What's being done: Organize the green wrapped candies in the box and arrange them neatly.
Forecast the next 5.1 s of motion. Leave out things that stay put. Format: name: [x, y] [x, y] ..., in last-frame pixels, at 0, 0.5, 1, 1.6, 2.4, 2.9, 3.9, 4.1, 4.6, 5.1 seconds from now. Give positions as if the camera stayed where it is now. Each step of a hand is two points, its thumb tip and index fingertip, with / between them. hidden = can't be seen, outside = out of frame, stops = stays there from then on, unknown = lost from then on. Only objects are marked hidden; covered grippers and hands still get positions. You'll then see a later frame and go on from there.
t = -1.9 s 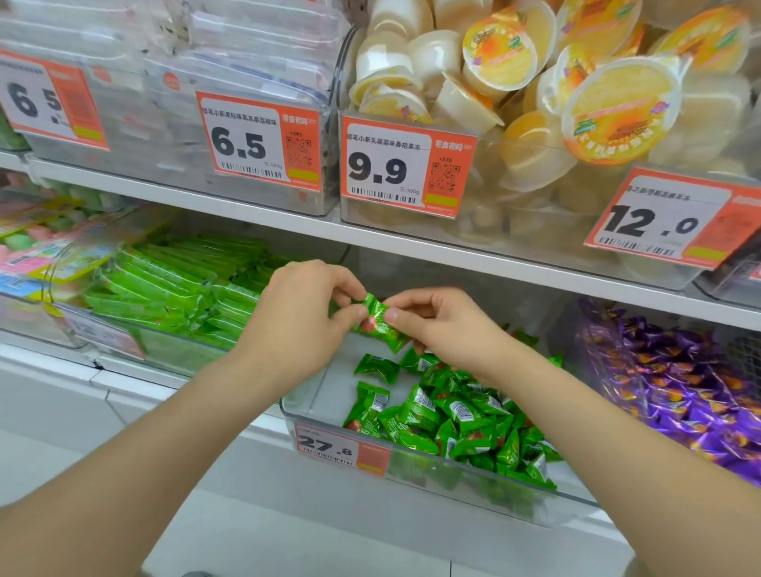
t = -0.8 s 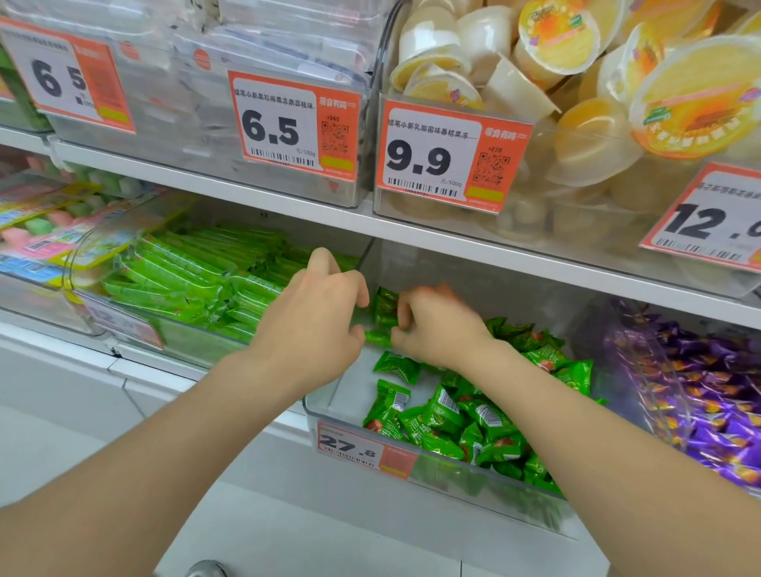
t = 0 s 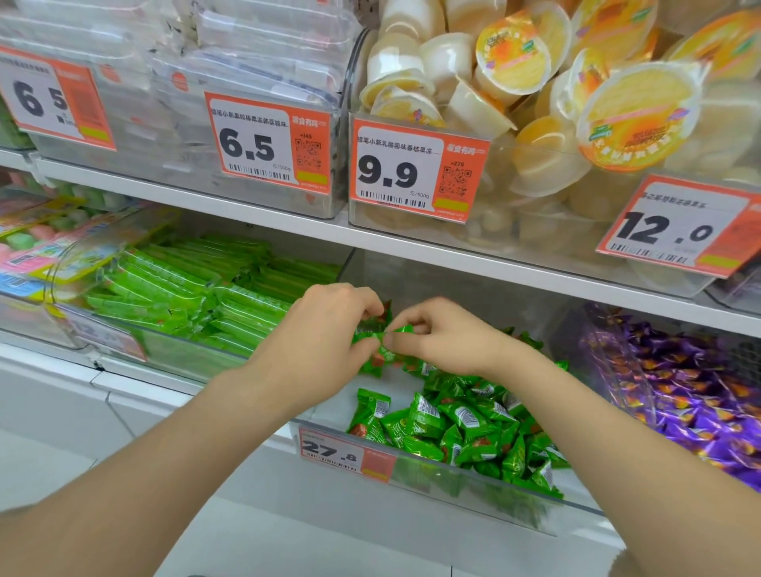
green wrapped candy: [372, 364] [372, 364] [372, 364] [372, 364] [350, 361] [354, 375] stops
green wrapped candy: [379, 344] [391, 315] [371, 317] [371, 324] [360, 337] [359, 343] [366, 338] [369, 333] [372, 324] [370, 324]
left hand: [381, 337]/[385, 308] [358, 316]/[362, 291] [342, 328]/[348, 308] [338, 323]/[347, 310] [339, 320]/[347, 311] [340, 322]/[347, 313] [336, 322]/[348, 315] [338, 322]/[347, 313] [347, 327]/[349, 311] [347, 323]/[349, 312]
right hand: [390, 339]/[389, 349] [395, 320]/[395, 310] [394, 327]/[383, 313] [385, 323]/[383, 310] [352, 345]/[361, 335] [376, 349]/[371, 351] [355, 347]/[370, 332] [364, 341]/[379, 327] [360, 336]/[389, 314] [359, 331]/[372, 312]

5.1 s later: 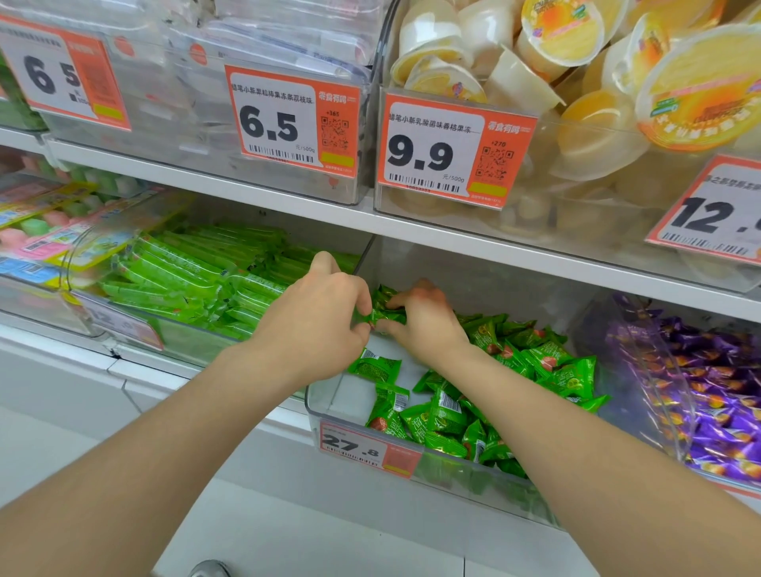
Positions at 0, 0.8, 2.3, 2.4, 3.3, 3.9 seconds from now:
green wrapped candy: [376, 368] [376, 368] [380, 341] [379, 335] hidden hidden
green wrapped candy: [391, 397] [391, 397] [391, 397] [391, 397] [390, 387] [434, 335]
left hand: [368, 315]/[370, 302] [368, 318]/[370, 306] [360, 328]/[348, 273] [361, 324]/[347, 273] [379, 335]/[398, 339] [407, 319]/[413, 320]
right hand: [377, 322]/[389, 302] [386, 321]/[393, 305] [391, 345]/[386, 325] [391, 340]/[384, 323] [395, 390]/[382, 371] [424, 343]/[418, 330]

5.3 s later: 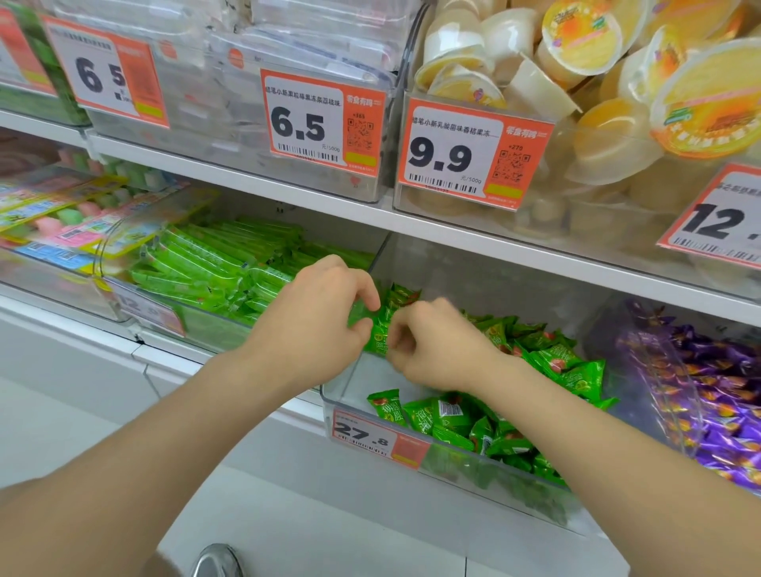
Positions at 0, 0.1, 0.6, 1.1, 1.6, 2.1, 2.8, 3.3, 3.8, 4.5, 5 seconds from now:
green wrapped candy: [386, 406] [384, 400] [408, 321] [402, 343] [381, 352] [396, 357] [396, 357] [396, 357] hidden hidden hidden
green wrapped candy: [451, 413] [451, 413] [451, 413] [451, 413] [451, 413] [451, 413] [453, 358] [447, 330] [401, 365] [384, 360] [388, 369]
green wrapped candy: [420, 414] [420, 414] [420, 414] [420, 414] [420, 414] [420, 414] [420, 414] [420, 414] [420, 414] [420, 414] [419, 386]
left hand: [371, 314]/[380, 302] [372, 315]/[381, 303] [404, 326]/[409, 319] [373, 316]/[383, 300] [370, 317]/[378, 298] [386, 323]/[400, 314] [461, 388]/[451, 356] [450, 333]/[440, 339] [377, 313]/[385, 300] [377, 332]/[376, 327] [375, 325]/[382, 315]
right hand: [392, 354]/[393, 345] [380, 408]/[368, 379] [410, 332]/[420, 319] [413, 339]/[414, 337] [393, 347]/[391, 344] [442, 370]/[419, 365] [462, 346]/[451, 336] [448, 342]/[441, 326] [396, 370]/[403, 356] [388, 361]/[396, 343] [414, 385]/[409, 361]

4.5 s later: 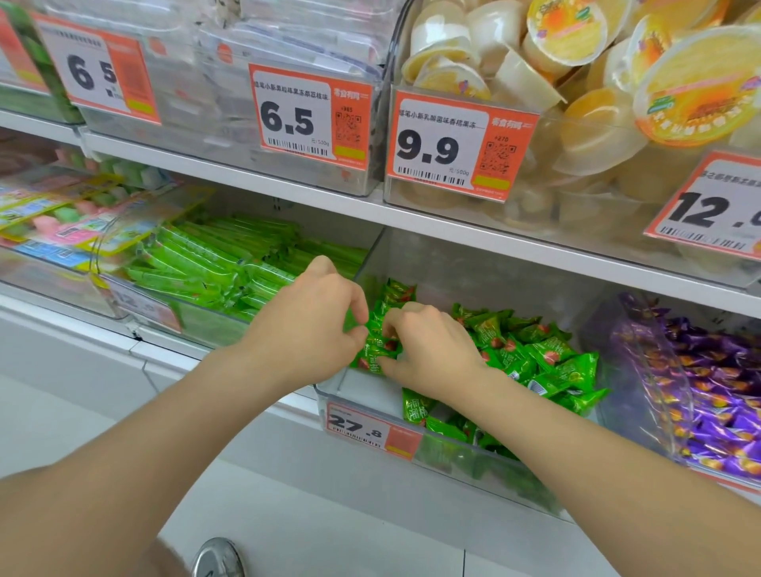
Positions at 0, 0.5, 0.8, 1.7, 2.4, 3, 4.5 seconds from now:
green wrapped candy: [416, 406] [413, 378] [407, 319] [372, 368] [382, 376] [382, 376] hidden
green wrapped candy: [446, 429] [446, 429] [446, 429] [446, 429] [459, 433] [405, 355] hidden
left hand: [370, 325]/[369, 320] [368, 318]/[375, 308] [413, 332]/[405, 330] [357, 322]/[363, 316] [388, 324]/[401, 324] [408, 366]/[404, 345] [398, 347]/[410, 354]
right hand: [383, 355]/[391, 337] [408, 377]/[403, 354] [417, 324]/[423, 308] [380, 371]/[378, 362] [431, 427]/[433, 416] [411, 355]/[409, 338] [446, 361]/[468, 353]

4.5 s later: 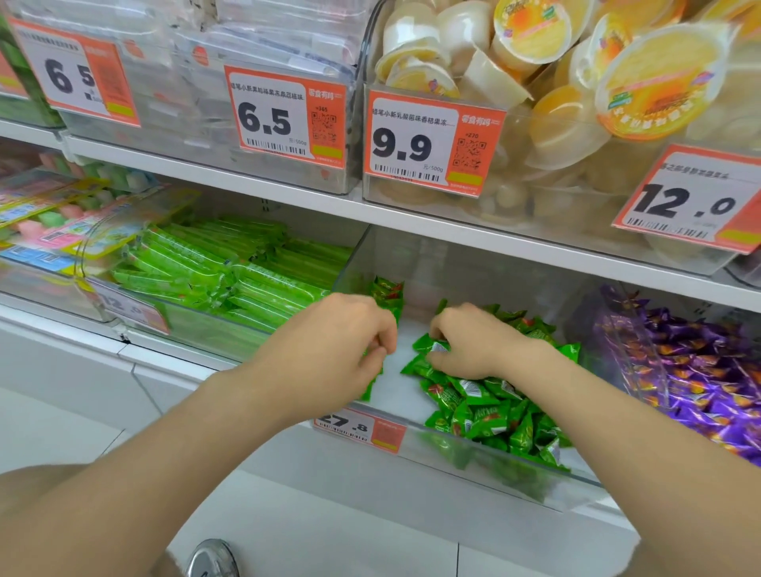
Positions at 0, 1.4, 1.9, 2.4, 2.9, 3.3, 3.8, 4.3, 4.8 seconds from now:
green wrapped candy: [429, 345] [388, 329] [346, 382] [350, 389] [350, 389] [350, 389] [350, 389] hidden hidden
green wrapped candy: [422, 369] [422, 369] [422, 369] [422, 369] [422, 345] [390, 329] [371, 361] [343, 382] [359, 389]
left hand: [381, 342]/[393, 348] [382, 322]/[364, 305] [351, 314]/[352, 314] [348, 314]/[356, 317] [364, 320]/[376, 321] [377, 331]/[377, 304] [359, 336]/[362, 317] [346, 326]/[350, 318] [354, 333]/[372, 334]
right hand: [433, 356]/[454, 348] [404, 328]/[398, 325] [368, 393]/[365, 387] [419, 328]/[421, 332] [419, 368]/[416, 328] [395, 366]/[381, 314] [374, 360]/[378, 353] [367, 404]/[360, 399] [423, 367]/[433, 353]

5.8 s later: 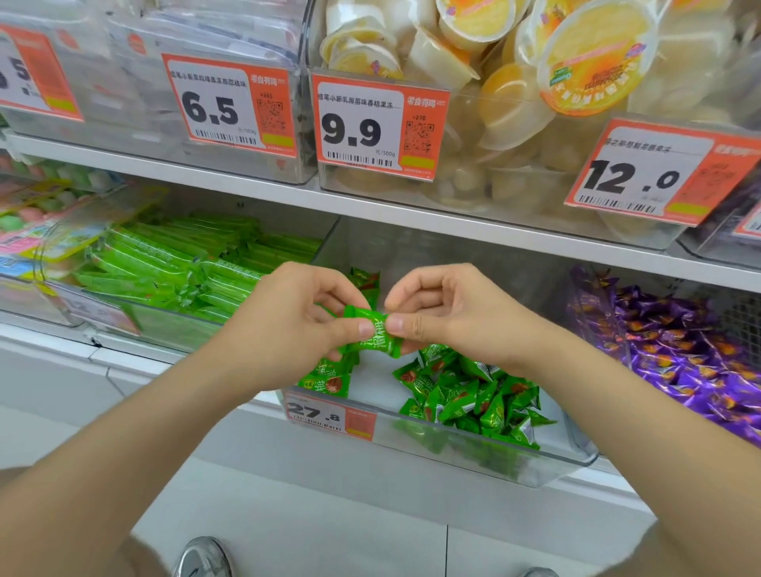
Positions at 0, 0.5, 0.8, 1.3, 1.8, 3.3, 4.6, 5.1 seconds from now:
green wrapped candy: [373, 331] [333, 384] [315, 377] [316, 377] hidden [327, 387] [327, 387] hidden
green wrapped candy: [417, 299] [417, 299] [417, 299] [417, 299] [421, 299] [437, 292] [397, 286] [400, 294]
left hand: [374, 327]/[368, 314] [324, 314]/[329, 313] [319, 316]/[328, 315] [314, 318]/[331, 320] [366, 346]/[369, 347] [424, 278]/[424, 282] [363, 325]/[361, 327] [377, 335]/[371, 341]
right hand: [391, 326]/[392, 314] [347, 392]/[344, 381] [336, 393]/[333, 385] [342, 399]/[323, 397] [432, 313]/[429, 293] [437, 274]/[436, 290] [428, 286]/[415, 280] [433, 294]/[419, 285]

